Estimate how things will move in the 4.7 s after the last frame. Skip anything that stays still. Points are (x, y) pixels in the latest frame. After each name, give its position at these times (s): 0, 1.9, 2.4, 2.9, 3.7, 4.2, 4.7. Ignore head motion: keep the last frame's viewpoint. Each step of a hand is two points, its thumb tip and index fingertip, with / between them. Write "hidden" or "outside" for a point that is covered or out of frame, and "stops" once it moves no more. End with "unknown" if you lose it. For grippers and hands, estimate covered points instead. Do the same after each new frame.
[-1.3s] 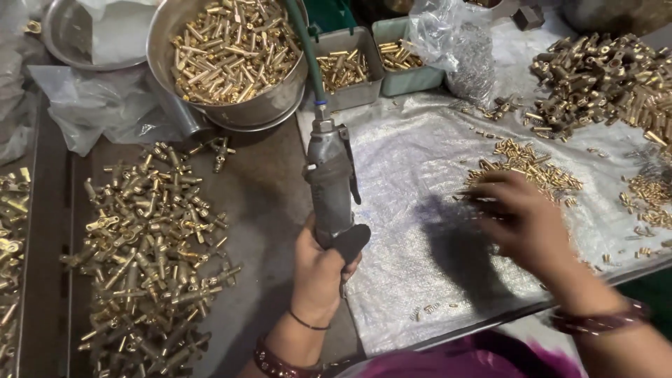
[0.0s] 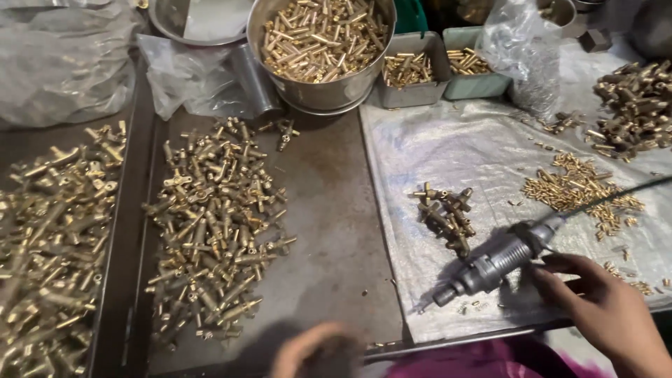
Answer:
grey pneumatic screwdriver: (499, 262) (499, 262) (499, 262) (508, 301) (580, 180) (587, 234) (595, 252)
brass valve fitting: (426, 196) (426, 196) (426, 196) (426, 196) (423, 196) (422, 196) (387, 205)

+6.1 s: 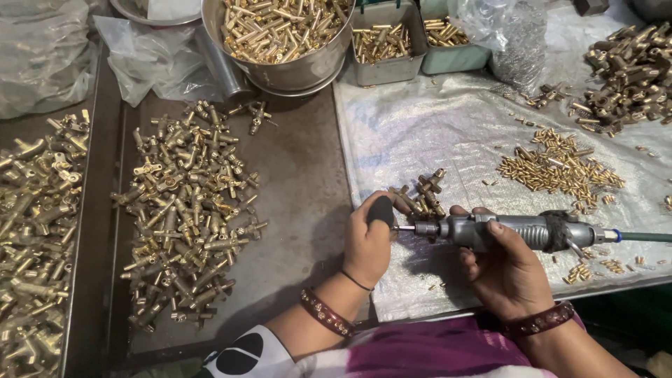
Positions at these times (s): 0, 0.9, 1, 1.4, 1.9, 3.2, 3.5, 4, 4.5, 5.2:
grey pneumatic screwdriver: (511, 232) (534, 253) (539, 258) (538, 277) (566, 302) (544, 322) (550, 295) (539, 301) (554, 290) (551, 284)
brass valve fitting: (400, 196) (400, 196) (400, 196) (393, 206) (399, 250) (393, 251) hidden hidden hidden hidden
brass valve fitting: hidden (422, 218) (422, 218) (422, 218) (422, 218) (422, 218) (422, 218) (426, 214) (391, 240) (396, 236)
left hand: (383, 211)/(404, 212) (313, 193)/(313, 164) (382, 201)/(375, 184) (387, 202)/(393, 192) (400, 216)/(415, 239) (395, 219)/(413, 237) (335, 214)/(344, 212) (424, 226)/(408, 205) (395, 217)/(403, 217) (396, 205)/(416, 232)
right hand: (494, 227)/(475, 213) (491, 259)/(490, 230) (483, 265)/(484, 234) (476, 284)/(479, 249) (500, 311)/(509, 261) (471, 325)/(475, 279) (484, 300)/(492, 259) (476, 305)/(483, 269) (484, 298)/(493, 263) (501, 292)/(499, 245)

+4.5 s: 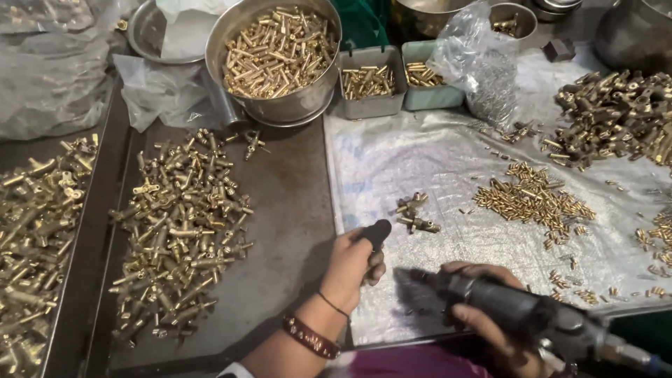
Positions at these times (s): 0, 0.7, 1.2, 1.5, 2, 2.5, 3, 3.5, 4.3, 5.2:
grey pneumatic screwdriver: (514, 309) (508, 301) (485, 351) (488, 355) (507, 315) (491, 321) (495, 317) (541, 323) (515, 296) (532, 300)
brass valve fitting: (372, 262) (375, 259) (383, 270) (384, 269) hidden hidden hidden hidden hidden hidden
brass valve fitting: (412, 204) (412, 204) (412, 204) (412, 204) (412, 204) (404, 203) (374, 202) (384, 263) (379, 258) hidden
left hand: (375, 240)/(382, 240) (374, 228)/(392, 254) (388, 246)/(401, 263) (385, 245)/(398, 261) (330, 236)/(340, 238) (384, 224)/(384, 205) (355, 198)/(370, 189) (390, 239)/(401, 260) (370, 233)/(396, 250) (296, 227)/(295, 208)
right hand: (454, 318)/(461, 283) (464, 310)/(464, 266) (428, 353)/(439, 313) (425, 352)/(434, 314) (449, 323)/(459, 284) (442, 325)/(453, 288) (449, 323)/(456, 283) (485, 332)/(493, 277) (484, 302)/(475, 263) (488, 301)/(491, 264)

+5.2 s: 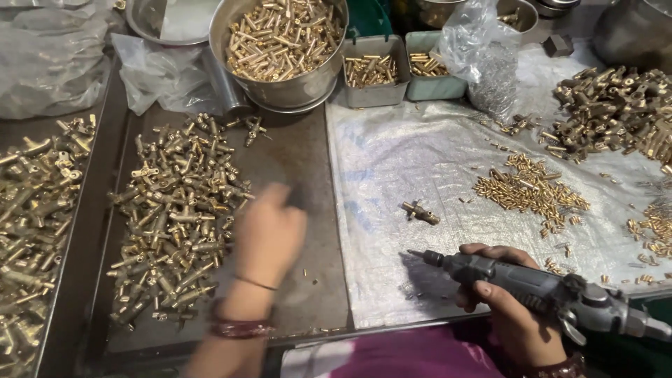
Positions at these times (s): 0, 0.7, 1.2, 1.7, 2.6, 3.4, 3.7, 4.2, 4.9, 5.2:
grey pneumatic screwdriver: (525, 286) (487, 300) (515, 290) (514, 294) (472, 345) (482, 338) (511, 320) (501, 321) (483, 339) (480, 339)
brass valve fitting: (420, 213) (401, 217) (375, 244) (383, 247) (386, 257) (387, 258) (380, 247) (383, 251) (384, 256) (384, 257)
left hand: (296, 211)/(295, 193) (378, 222)/(390, 206) (381, 222)/(389, 229) (386, 222)/(401, 243) (383, 231)/(401, 247) (391, 233)/(406, 250) (381, 220)/(399, 240) (381, 222)/(401, 242) (381, 227)/(402, 244) (382, 228)/(403, 245)
right hand: (483, 287)/(486, 252) (441, 312)/(446, 275) (462, 305)/(466, 267) (465, 303)/(469, 259) (456, 352)/(423, 313) (436, 334)/(433, 304) (450, 325)/(459, 286) (445, 325)/(451, 287) (434, 338)/(443, 302) (432, 340)/(438, 304)

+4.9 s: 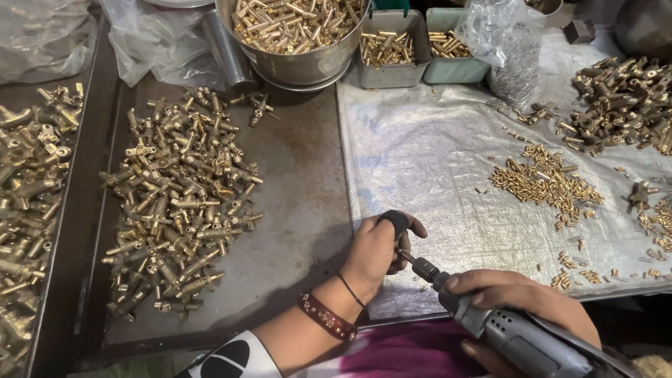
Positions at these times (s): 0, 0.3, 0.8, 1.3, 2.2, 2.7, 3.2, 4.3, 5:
grey pneumatic screwdriver: (523, 344) (520, 344) (509, 352) (510, 351) (518, 302) (531, 305) (616, 355) outside outside
brass valve fitting: (401, 248) (401, 248) (403, 251) (403, 249) (398, 246) (416, 261) (440, 280) (422, 286) (420, 284)
left hand: (399, 216)/(421, 236) (399, 218)/(422, 237) (400, 221)/(424, 240) (400, 222)/(424, 238) (404, 222)/(421, 230) (517, 365)/(567, 291) (451, 262)/(478, 257) (422, 244)/(448, 262) (417, 252)/(446, 268)
right hand: (465, 340)/(480, 304) (463, 342)/(474, 306) (467, 348)/(462, 313) (463, 349)/(464, 312) (463, 304)/(475, 264) (503, 271)/(458, 254) (530, 350)/(559, 302) outside/(535, 372) outside

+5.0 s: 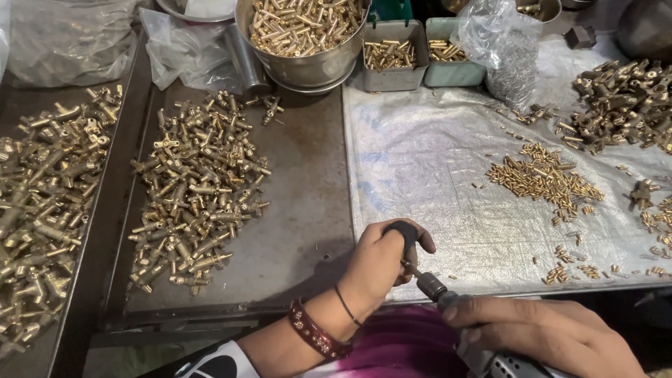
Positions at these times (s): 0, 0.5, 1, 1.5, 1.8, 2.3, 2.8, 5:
grey pneumatic screwdriver: (504, 362) (517, 360) (507, 310) (505, 322) (521, 313) (518, 341) (520, 342) (40, 102)
brass valve fitting: (405, 264) (405, 263) (470, 312) (434, 285) (417, 272) (394, 255) (394, 252) hidden
left hand: (404, 235)/(429, 249) (404, 228)/(426, 245) (503, 364)/(527, 301) (500, 365)/(515, 290) (452, 268)/(466, 262) (397, 221)/(418, 241) (393, 219)/(417, 232) (38, 149)/(19, 147)
right hand: (516, 357)/(479, 341) (504, 366)/(486, 332) (457, 308)/(448, 265) (456, 307)/(442, 266) (465, 306)/(475, 260) (465, 346)/(477, 306) (466, 344)/(479, 305) (468, 281)/(464, 262)

